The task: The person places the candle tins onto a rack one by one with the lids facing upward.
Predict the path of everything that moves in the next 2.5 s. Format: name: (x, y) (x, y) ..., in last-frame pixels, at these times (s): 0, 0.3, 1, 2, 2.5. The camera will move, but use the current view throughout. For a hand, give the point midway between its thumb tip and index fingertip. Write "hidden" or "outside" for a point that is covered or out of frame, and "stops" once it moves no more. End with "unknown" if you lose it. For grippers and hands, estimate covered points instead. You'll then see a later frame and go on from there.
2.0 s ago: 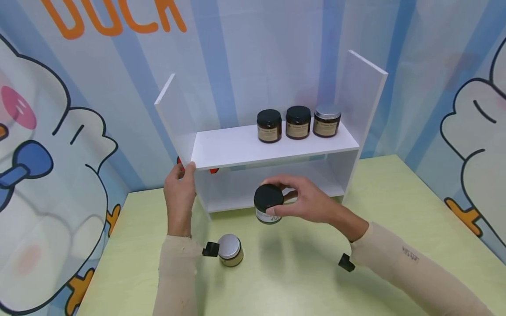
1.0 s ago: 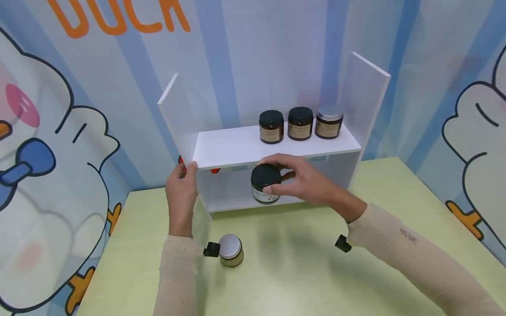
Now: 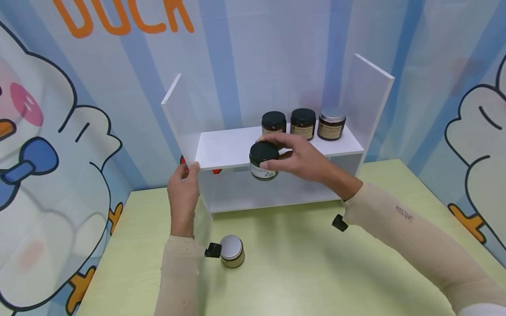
dark green candle jar with black lid and white label: (264, 161) (263, 156) (261, 152) (255, 150) (254, 150)
right hand: (260, 155) (259, 150) (257, 145) (250, 143) (248, 144)

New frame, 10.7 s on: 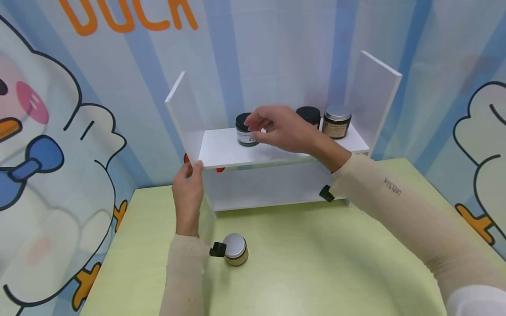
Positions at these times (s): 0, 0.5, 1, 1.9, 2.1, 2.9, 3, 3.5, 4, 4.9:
right hand: (249, 134) (249, 154) (248, 168) (247, 188) (245, 194) (240, 217) (239, 219) (236, 225) (234, 233) (234, 240)

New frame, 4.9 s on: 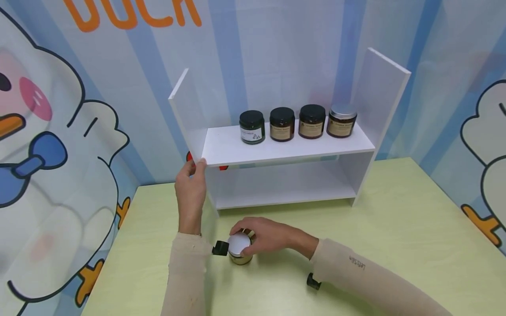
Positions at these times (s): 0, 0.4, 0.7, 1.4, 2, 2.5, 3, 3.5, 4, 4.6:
candle jar with silver lid and tan label: (240, 248) (243, 247) (244, 248) (245, 248) (246, 248) (247, 248) (248, 247) stops
right hand: (237, 238) (241, 237) (241, 237) (242, 238) (243, 238) (243, 239) (244, 239) (245, 238) stops

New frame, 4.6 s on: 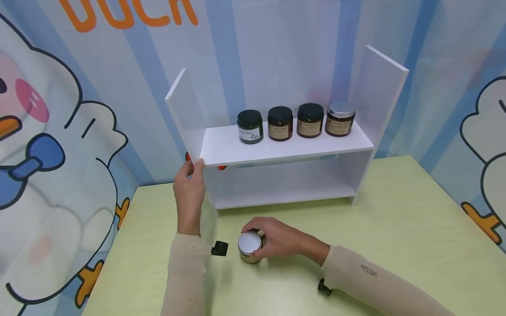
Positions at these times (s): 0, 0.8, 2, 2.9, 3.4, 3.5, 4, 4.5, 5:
candle jar with silver lid and tan label: (251, 248) (253, 247) (254, 243) (255, 237) (255, 231) (256, 229) (256, 223) (257, 213) (256, 201)
right hand: (246, 237) (249, 237) (250, 232) (251, 226) (251, 221) (251, 219) (251, 214) (252, 204) (251, 194)

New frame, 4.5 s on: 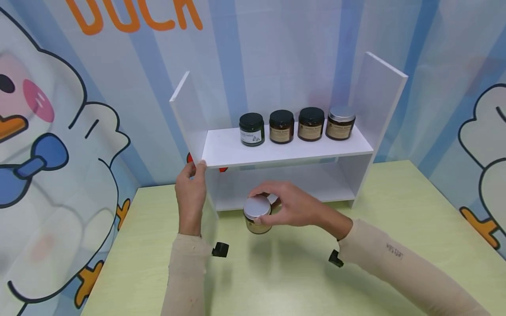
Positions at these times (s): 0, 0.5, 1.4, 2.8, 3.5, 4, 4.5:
candle jar with silver lid and tan label: (258, 214) (258, 203) (258, 177) (259, 155) (258, 150) stops
right hand: (253, 206) (253, 195) (254, 168) (254, 148) (253, 143) stops

